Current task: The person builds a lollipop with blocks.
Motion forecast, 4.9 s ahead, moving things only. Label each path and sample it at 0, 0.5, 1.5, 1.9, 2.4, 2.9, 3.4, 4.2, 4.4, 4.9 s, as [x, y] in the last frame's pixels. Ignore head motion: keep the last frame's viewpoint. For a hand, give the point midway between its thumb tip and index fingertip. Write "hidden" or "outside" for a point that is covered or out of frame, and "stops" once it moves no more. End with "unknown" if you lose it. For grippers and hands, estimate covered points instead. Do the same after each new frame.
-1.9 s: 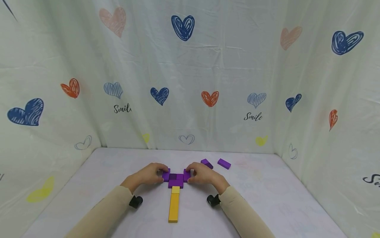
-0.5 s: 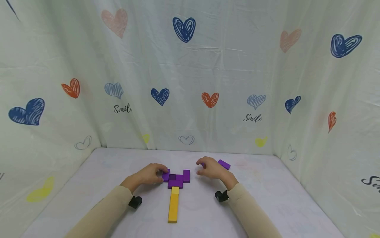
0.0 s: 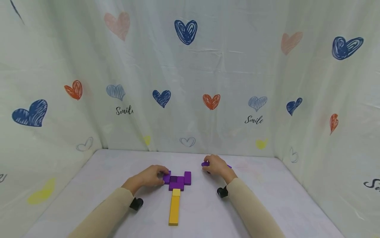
small purple square block: [205, 164] [198, 163] [180, 166] [175, 170] [173, 172] stops
right hand: [202, 167] [197, 165] [177, 167] [172, 171] [172, 173] [171, 174] [171, 175] [171, 175] [171, 175] [174, 173]

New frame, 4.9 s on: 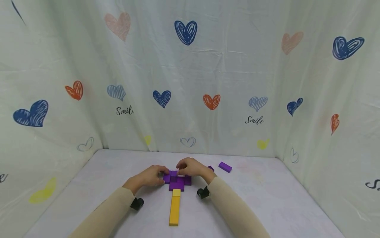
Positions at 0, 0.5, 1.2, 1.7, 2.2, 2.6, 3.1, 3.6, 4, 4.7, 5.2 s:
small dark purple square block: [211, 168] [211, 169] [210, 170] [209, 169] [205, 168] [195, 167] [184, 166] [180, 170] [180, 172] stops
right hand: [174, 173] [190, 172] [206, 173] [208, 172] [203, 170] [193, 168] [181, 167] [178, 170] [178, 173] [177, 175] [187, 170]

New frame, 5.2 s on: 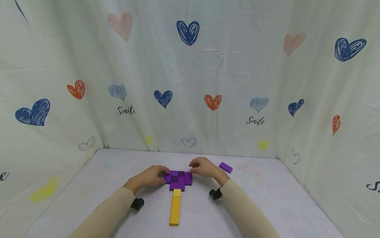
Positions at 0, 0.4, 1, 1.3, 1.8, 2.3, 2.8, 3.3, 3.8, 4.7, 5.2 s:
purple rectangular block: [226, 167] [225, 166] [224, 165] [225, 166] [222, 167] [207, 166] [192, 165] [180, 167] stops
right hand: [188, 170] [205, 168] [219, 166] [223, 169] [222, 169] [206, 167] [190, 166] [178, 167] [176, 169] [176, 169] [184, 172]

